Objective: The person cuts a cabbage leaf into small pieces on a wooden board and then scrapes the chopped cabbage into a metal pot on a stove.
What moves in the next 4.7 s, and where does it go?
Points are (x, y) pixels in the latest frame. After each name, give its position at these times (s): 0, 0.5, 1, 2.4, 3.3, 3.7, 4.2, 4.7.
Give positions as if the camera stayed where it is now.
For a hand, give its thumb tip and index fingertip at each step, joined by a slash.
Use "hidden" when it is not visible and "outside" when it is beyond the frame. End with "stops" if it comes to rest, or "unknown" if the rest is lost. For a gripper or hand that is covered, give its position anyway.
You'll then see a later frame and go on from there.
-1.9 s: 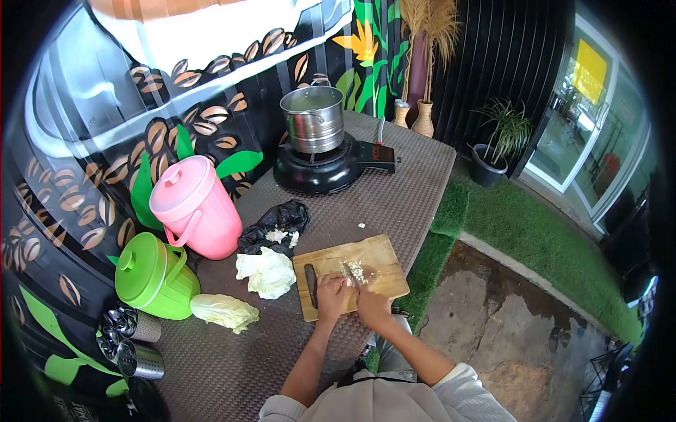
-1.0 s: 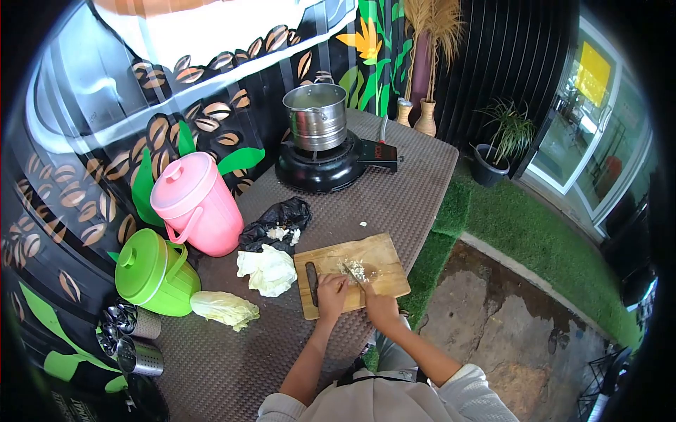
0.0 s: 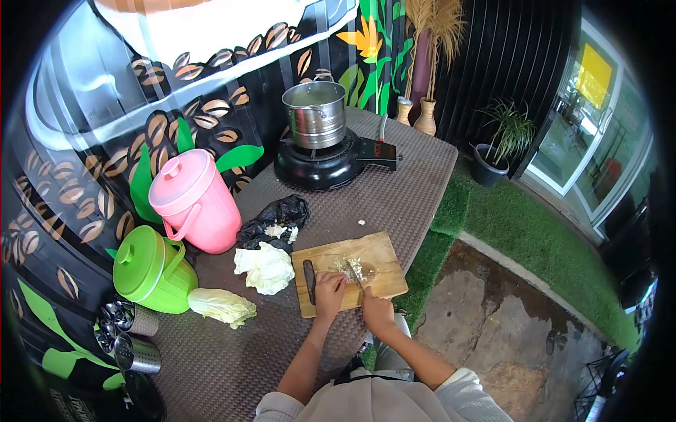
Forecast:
black-handled kitchen knife: (358, 281) (354, 275) (352, 273) (351, 275) (368, 282) stops
left hand: (345, 279)/(344, 275) (345, 280)/(344, 276) (343, 279)/(342, 273) (343, 279)/(343, 273) (368, 304)/(370, 285) (369, 296)/(367, 275) (358, 282)/(352, 267) (343, 273)/(343, 269)
right hand: (366, 299)/(370, 295) (361, 297)/(367, 289) (357, 293)/(365, 283) (356, 293)/(364, 285) (372, 291)/(371, 301) (375, 293)/(374, 304) (381, 298)/(379, 309) (380, 298)/(384, 300)

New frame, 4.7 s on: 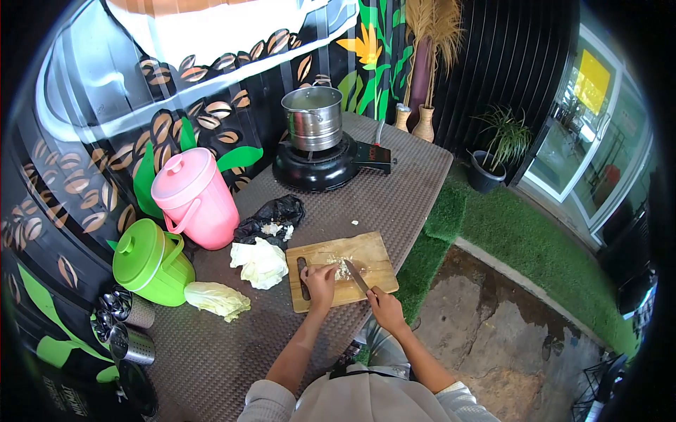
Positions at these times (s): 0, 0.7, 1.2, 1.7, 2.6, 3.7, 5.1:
wooden cutting board: (341, 271) (341, 271) (341, 271) (341, 271) (341, 271) (339, 271) (348, 216)
black-handled kitchen knife: (360, 282) (360, 284) (361, 283) (366, 286) (367, 287) (376, 266) (382, 201)
pile of chopped cabbage: (341, 268) (341, 268) (341, 268) (341, 268) (341, 268) (340, 268) (355, 202)
left hand: (335, 269)/(334, 265) (341, 277)/(343, 266) (364, 296)/(366, 280) (351, 280)/(350, 265) (344, 276)/(343, 274) (322, 280)/(309, 266) (333, 214)/(314, 209)
right hand: (370, 293)/(373, 296) (366, 298)/(375, 293) (366, 296)/(376, 291) (373, 302)/(383, 296) (372, 303)/(383, 300) (378, 279)/(390, 274) (387, 216)/(398, 213)

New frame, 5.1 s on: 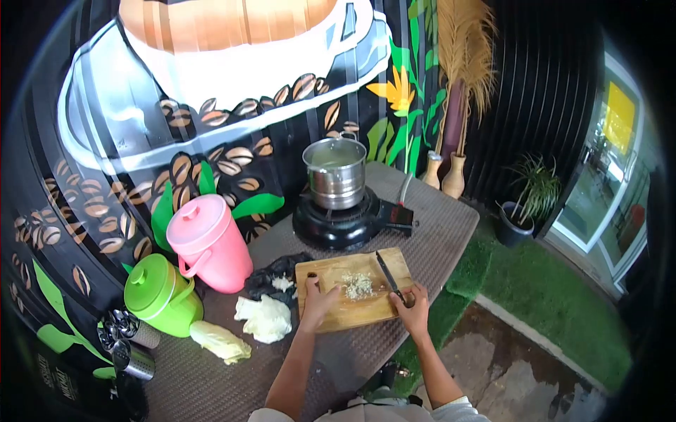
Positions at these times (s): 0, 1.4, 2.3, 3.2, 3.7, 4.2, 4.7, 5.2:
wooden cutting board: (355, 289) (303, 136) (319, 131) (323, 130) (315, 120) stops
black-handled kitchen knife: (391, 280) (346, 136) (333, 150) (327, 146) (317, 140) (327, 147) (340, 146) (329, 145)
pile of chopped cabbage: (358, 285) (309, 130) (331, 128) (359, 147) stops
left hand: (338, 287)/(321, 278) (268, 112)/(277, 123) (305, 113)/(304, 114) (307, 108)/(300, 112) (301, 104)/(290, 104) (291, 106)/(288, 104) (292, 104)/(283, 105) (281, 108)/(282, 103)
right hand: (393, 295)/(406, 293) (343, 136)/(347, 143) (339, 164)/(340, 153) (335, 168)/(335, 156) (328, 162)/(326, 146) (334, 169)/(336, 155) (346, 167)/(347, 157) (345, 168)/(346, 156)

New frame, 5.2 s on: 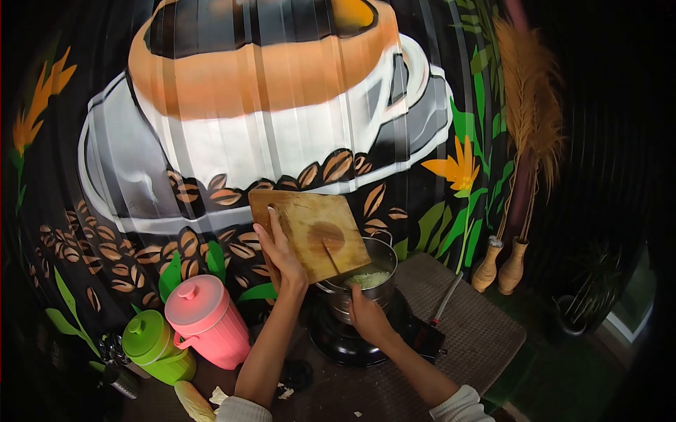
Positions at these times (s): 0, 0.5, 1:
wooden cutting board: (312, 235) (301, 247) (281, 263)
black-handled kitchen knife: (335, 267) (361, 269) (389, 260)
left hand: (254, 228)/(274, 208) (238, 239)/(264, 214) (183, 264)/(230, 237)
right hand: (351, 301)/(354, 286) (363, 294)/(369, 281) (383, 288)/(387, 286)

